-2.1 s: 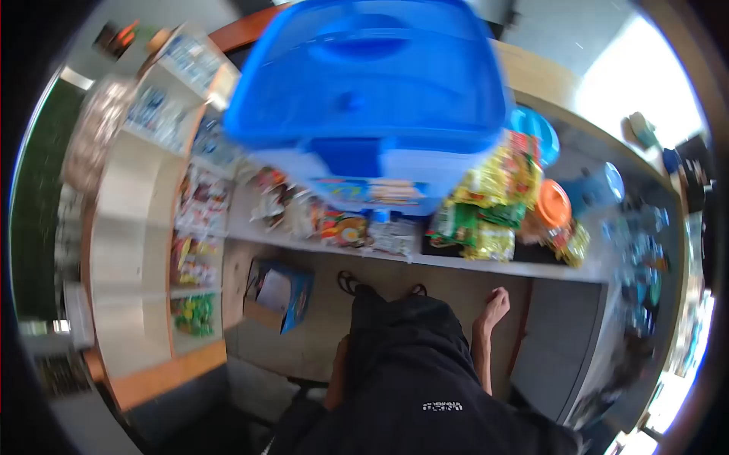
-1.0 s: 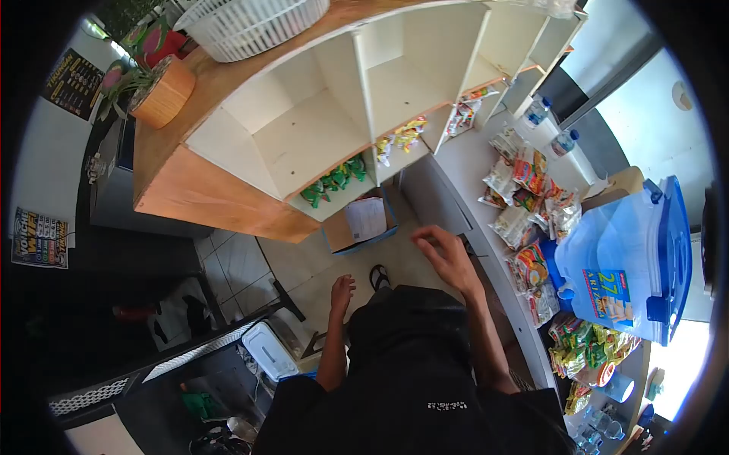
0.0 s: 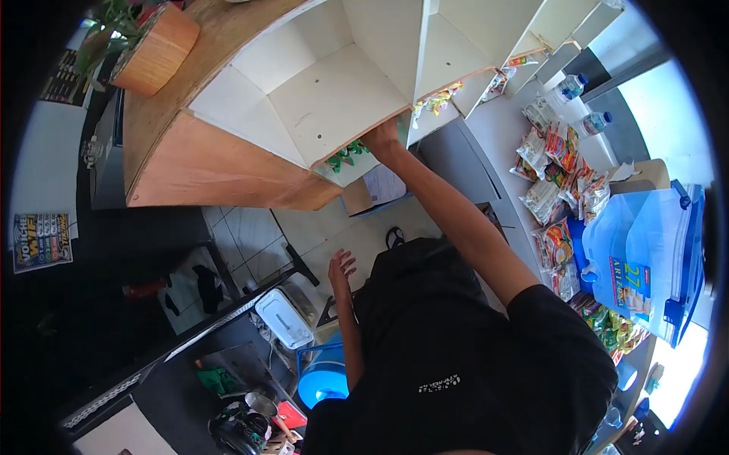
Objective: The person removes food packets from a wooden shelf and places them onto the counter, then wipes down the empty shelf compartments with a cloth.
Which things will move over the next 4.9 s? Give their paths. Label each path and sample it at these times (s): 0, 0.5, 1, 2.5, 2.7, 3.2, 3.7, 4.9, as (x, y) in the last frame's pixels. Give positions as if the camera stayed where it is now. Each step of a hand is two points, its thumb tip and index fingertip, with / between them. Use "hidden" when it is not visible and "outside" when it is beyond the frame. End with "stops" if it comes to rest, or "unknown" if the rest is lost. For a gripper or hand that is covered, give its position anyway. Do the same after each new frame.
stack of green noodle packets: hidden (379, 137) (439, 184) (595, 387) (599, 373) (597, 367) (590, 374) (590, 374)
left hand: (334, 255)/(343, 250) (358, 200)/(367, 192) (423, 183)/(429, 179) (586, 399)/(590, 389) (580, 390)/(578, 385) (556, 344)/(550, 342) (546, 331)/(540, 329) (385, 243)/(393, 241)
right hand: (356, 117)/(358, 103) (380, 150)/(387, 127) (459, 197)/(473, 183) (596, 401)/(594, 395) (602, 386)/(598, 382) (599, 379)/(595, 380) (582, 387)/(580, 390) (489, 229)/(479, 227)

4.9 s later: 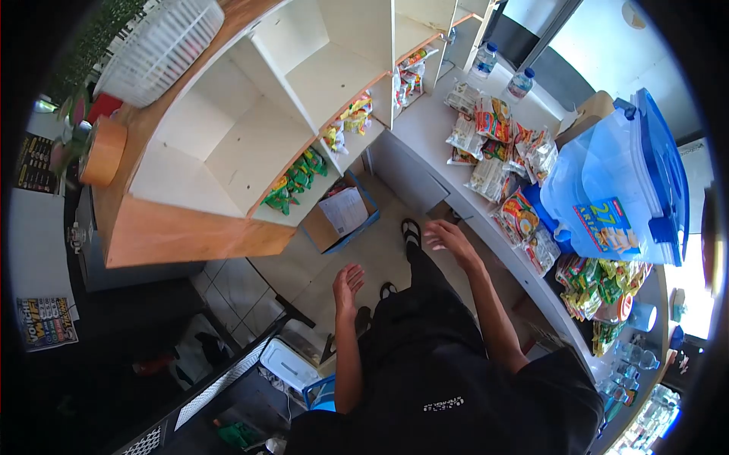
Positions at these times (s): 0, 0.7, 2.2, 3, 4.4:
white and yellow noodle packets: hidden (359, 116) (347, 133) (443, 121) (434, 114)
left hand: (343, 267)/(352, 263) (353, 132)/(337, 130) (352, 135)/(328, 134) (356, 139)/(329, 136) (346, 134)/(322, 136)
right hand: (433, 224)/(427, 225) (362, 100)/(358, 104) (329, 124)/(331, 111) (449, 131)/(449, 128) (356, 121)/(361, 119)

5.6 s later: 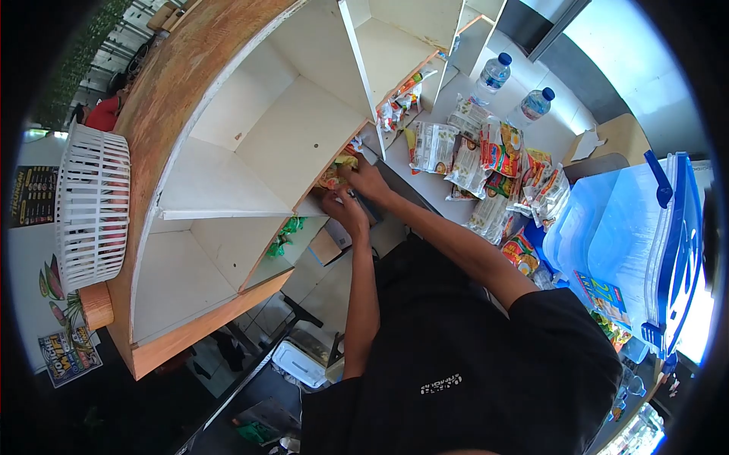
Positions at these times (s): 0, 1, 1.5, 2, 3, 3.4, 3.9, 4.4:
stack of white noodle packets: (337, 173) (336, 177) (337, 175) (340, 179) (338, 176) (366, 199) (472, 177) (529, 158)
left hand: (337, 185)/(333, 187) (330, 186)/(318, 184) (339, 183)/(328, 182) (328, 185)/(321, 185) (334, 180)/(319, 178) (362, 203)/(349, 194) (470, 182)/(454, 167) (533, 156)/(516, 147)
right hand: (340, 174)/(353, 158) (333, 176)/(355, 158) (338, 170)/(354, 157) (341, 139)/(340, 141) (353, 180)/(362, 169) (384, 206)/(393, 190) (493, 205)/(501, 196) (505, 234)/(508, 228)

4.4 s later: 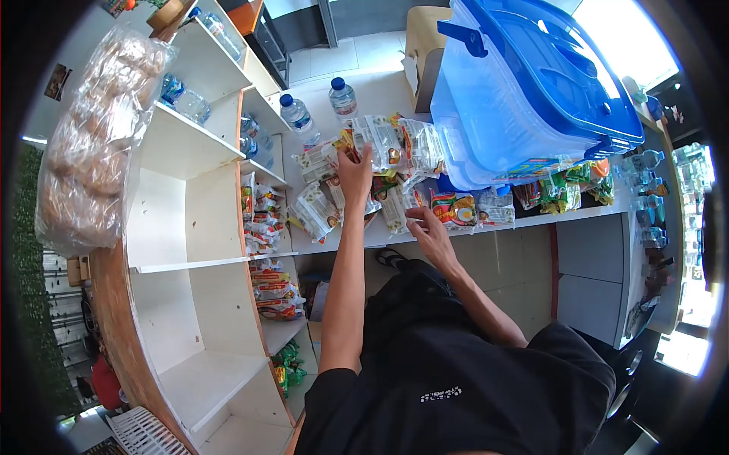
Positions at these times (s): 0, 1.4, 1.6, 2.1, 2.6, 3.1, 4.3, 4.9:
stack of white and orange noodle packets: (277, 292) (277, 301) (280, 311) (280, 303) (292, 282) (327, 252) (324, 190) (324, 190)
left hand: (369, 146)/(355, 151) (310, 325)/(309, 320) (316, 332)/(319, 322) (313, 330)/(317, 318) (291, 309)/(297, 290) (315, 260)/(312, 251) (296, 275)/(291, 272) (282, 295)/(281, 293)
right hand: (409, 222)/(410, 212) (284, 298)/(268, 277) (282, 308)/(263, 294) (281, 302)/(260, 293) (308, 300)/(293, 277) (333, 250)/(338, 223) (317, 251)/(308, 245) (272, 281)/(261, 273)

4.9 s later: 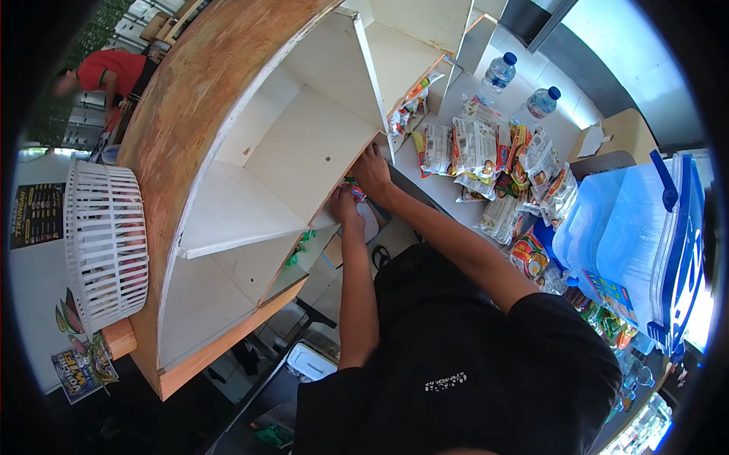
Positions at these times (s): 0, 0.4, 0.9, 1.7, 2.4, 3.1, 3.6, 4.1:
stack of white and red noodle packets: (354, 189) (356, 178) (362, 165) (494, 178) (550, 168) stops
left hand: (348, 184)/(346, 181) (344, 173)/(343, 167) (353, 190)/(350, 185) (497, 186)/(482, 162) (556, 175)/(543, 147) (413, 221)/(416, 216) (334, 293)/(341, 283) (322, 326)/(328, 316)
right hand: (357, 166)/(354, 151) (351, 171)/(364, 154) (358, 183)/(376, 157) (512, 208)/(513, 197) (551, 216)/(575, 204) (528, 197)/(534, 183) (332, 279)/(322, 258) (264, 257)/(256, 238)

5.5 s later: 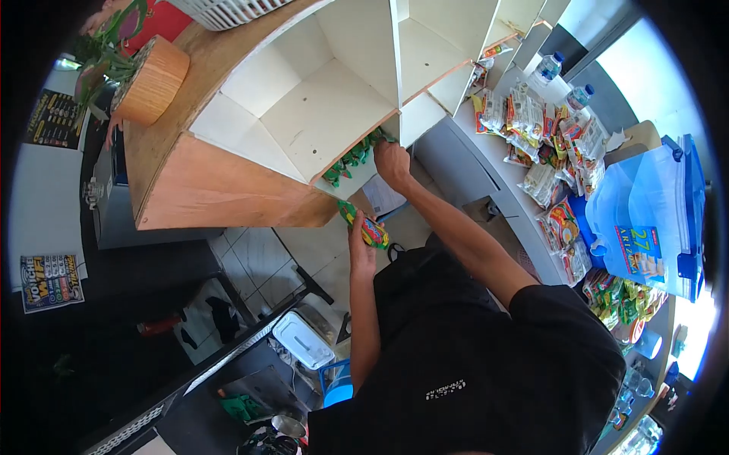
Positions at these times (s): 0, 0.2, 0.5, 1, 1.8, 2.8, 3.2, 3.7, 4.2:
pair of green noodle packets: (364, 225) (367, 220) (375, 202) (401, 187) (536, 177) (630, 161) (630, 160) (622, 153) (612, 152)
left hand: (355, 215)/(361, 213) (357, 209)/(366, 207) (355, 189)/(371, 179) (365, 185)/(393, 166) (477, 151)/(494, 156) (486, 164)/(494, 168) unknown
right hand: (377, 148)/(382, 153) (377, 146)/(382, 150) (383, 159)/(387, 162) (423, 214)/(426, 214) (505, 218)/(543, 179) (615, 185)/(602, 175) (611, 180)/(604, 176) (610, 185)/(597, 177) (523, 165)/(506, 165)

